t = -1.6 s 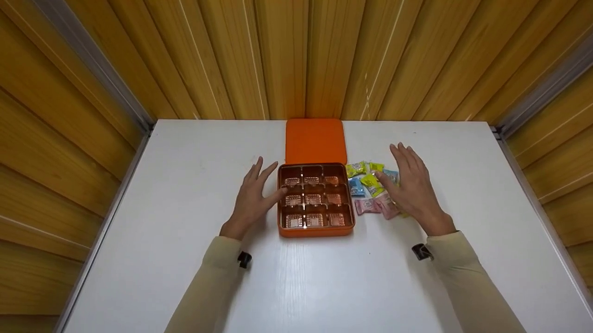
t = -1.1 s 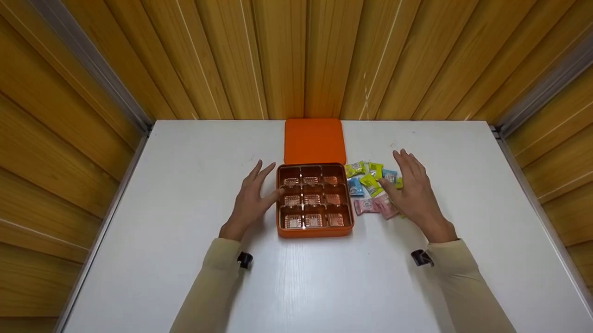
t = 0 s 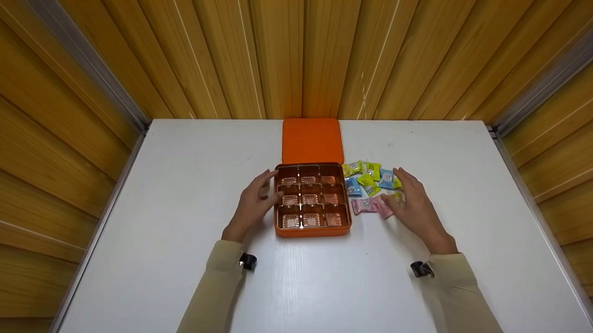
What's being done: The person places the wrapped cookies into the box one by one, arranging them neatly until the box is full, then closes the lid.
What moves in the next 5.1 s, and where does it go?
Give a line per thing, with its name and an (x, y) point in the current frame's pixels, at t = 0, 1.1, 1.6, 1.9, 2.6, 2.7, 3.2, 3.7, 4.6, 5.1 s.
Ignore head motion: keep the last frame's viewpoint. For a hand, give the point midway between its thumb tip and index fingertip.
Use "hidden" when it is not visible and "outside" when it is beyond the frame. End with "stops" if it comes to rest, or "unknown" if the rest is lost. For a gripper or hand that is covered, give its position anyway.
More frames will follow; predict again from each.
right hand: (393, 186) (393, 196) (398, 201) (400, 203) (404, 207) (405, 208) (406, 207) (407, 209) (410, 206) (410, 204)

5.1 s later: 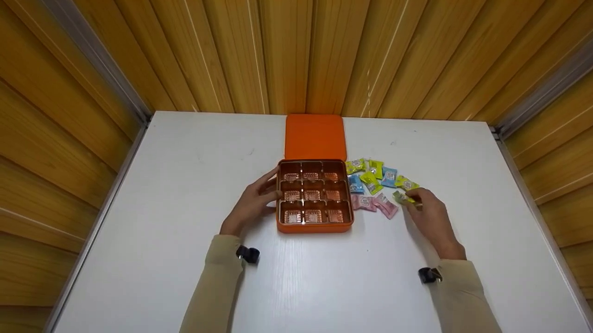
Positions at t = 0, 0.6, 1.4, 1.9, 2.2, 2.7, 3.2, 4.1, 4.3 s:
yellow-green wrapped cookie: (404, 198) (401, 196) (393, 194) (387, 194) (382, 193) (374, 192) (366, 191) (356, 189) (352, 189)
right hand: (412, 203) (408, 200) (400, 198) (394, 197) (388, 196) (380, 197) (373, 196) (363, 195) (360, 195)

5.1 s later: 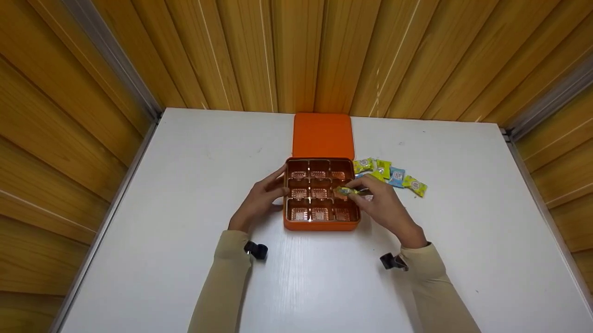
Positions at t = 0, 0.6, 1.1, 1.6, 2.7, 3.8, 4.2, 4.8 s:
yellow-green wrapped cookie: (347, 191) (338, 193) (327, 195) (317, 198) (300, 206) (299, 211) stops
right hand: (353, 196) (343, 198) (333, 200) (323, 203) (305, 209) (300, 216) stops

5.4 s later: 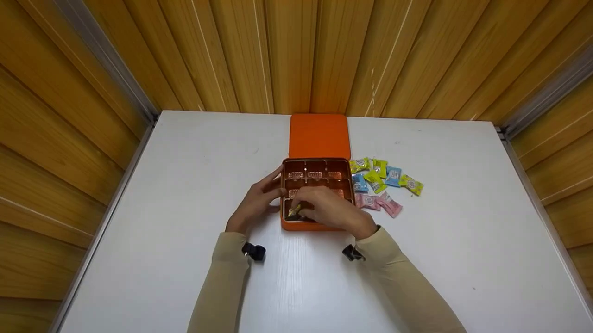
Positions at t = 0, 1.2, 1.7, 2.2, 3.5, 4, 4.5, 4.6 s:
right hand: (300, 216) (320, 207) (335, 201) (352, 197) (387, 197) (391, 200) stops

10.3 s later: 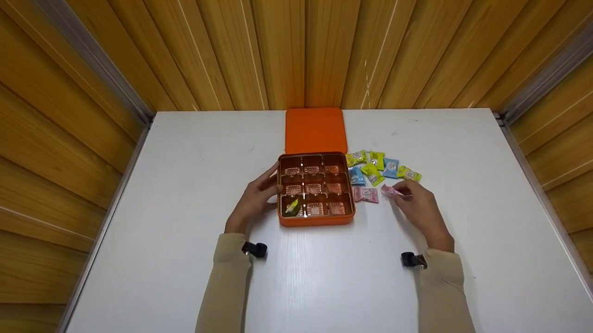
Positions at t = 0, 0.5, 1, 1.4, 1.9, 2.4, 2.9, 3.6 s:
pink wrapped cookie: (391, 191) (388, 189) (381, 188) (376, 185) (370, 184) (362, 184) (353, 185) (343, 188)
right hand: (397, 196) (395, 194) (389, 193) (383, 190) (376, 188) (369, 189) (360, 190) (348, 193)

